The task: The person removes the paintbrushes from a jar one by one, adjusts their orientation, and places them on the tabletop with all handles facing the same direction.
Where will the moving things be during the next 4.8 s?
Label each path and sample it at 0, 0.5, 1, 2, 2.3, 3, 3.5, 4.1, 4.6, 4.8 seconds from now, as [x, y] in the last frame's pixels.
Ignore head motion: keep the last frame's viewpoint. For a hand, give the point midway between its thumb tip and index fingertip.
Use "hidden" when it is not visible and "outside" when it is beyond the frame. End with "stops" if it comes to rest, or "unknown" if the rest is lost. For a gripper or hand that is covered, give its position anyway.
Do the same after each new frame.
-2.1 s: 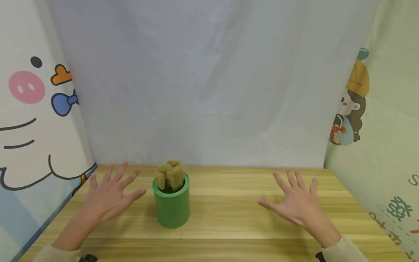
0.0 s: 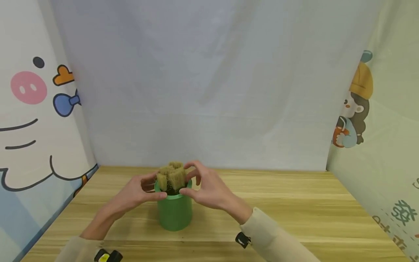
orange-handled paintbrush: [176, 180] [175, 181] [174, 181] [178, 176] [182, 170] [209, 152] [221, 177] [217, 199] [213, 205] [213, 207]
right hand: [181, 177] [178, 177] [177, 177] [178, 163] [182, 150] [208, 132] [219, 155] [216, 174] [213, 180] [212, 182]

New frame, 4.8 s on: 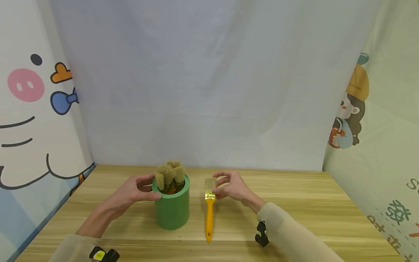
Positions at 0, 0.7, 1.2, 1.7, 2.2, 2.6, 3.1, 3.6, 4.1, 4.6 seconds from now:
orange-handled paintbrush: [210, 206] [211, 212] stops
right hand: [210, 182] [210, 189] [210, 191] [210, 191] [213, 186] [208, 181] [191, 174] [180, 171] stops

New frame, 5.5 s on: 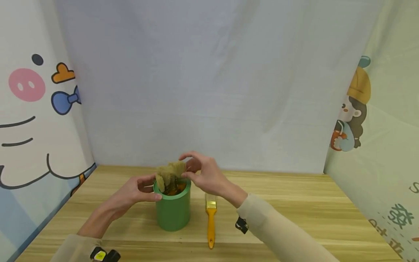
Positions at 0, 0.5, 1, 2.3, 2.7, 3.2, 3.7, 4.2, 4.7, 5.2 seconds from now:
narrow orange-handled paintbrush: [179, 175] [182, 171] [188, 157] [224, 189] [227, 197] [228, 207] [229, 213] [229, 216] stops
right hand: [180, 166] [181, 151] [189, 136] [221, 164] [225, 171] [225, 181] [226, 188] [226, 192] stops

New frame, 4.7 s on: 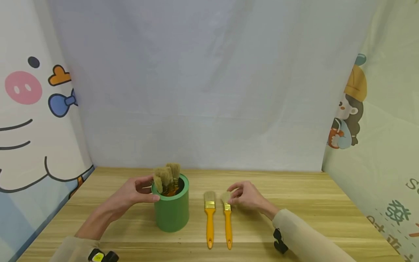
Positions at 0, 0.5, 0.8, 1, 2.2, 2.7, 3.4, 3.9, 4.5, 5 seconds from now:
right hand: [225, 194] [225, 194] [225, 194] [225, 194] [227, 185] [215, 183] [196, 180] [185, 171] [176, 169] [174, 168]

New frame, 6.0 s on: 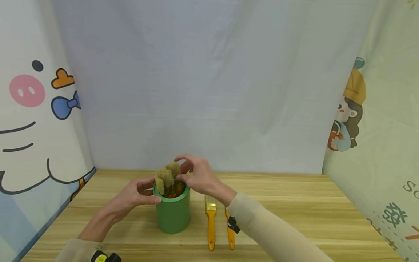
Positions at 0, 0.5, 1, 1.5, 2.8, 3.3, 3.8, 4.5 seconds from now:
wide orange-handled paintbrush: [174, 177] [179, 174] [181, 169] [185, 159] [220, 183] [237, 198] [248, 209] [247, 217]
right hand: [175, 167] [178, 157] [181, 148] [189, 136] [220, 159] [235, 172] [244, 182] [242, 191]

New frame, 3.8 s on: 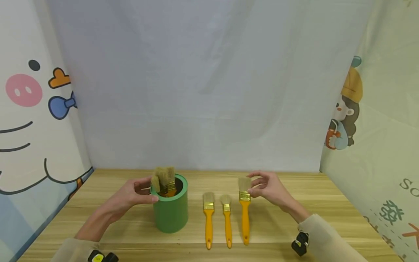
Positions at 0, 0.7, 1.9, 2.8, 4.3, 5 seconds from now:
wide orange-handled paintbrush: [245, 207] [245, 216] [244, 217] [237, 208] stops
right hand: [243, 181] [241, 190] [239, 194] [240, 191] [170, 178] [163, 175]

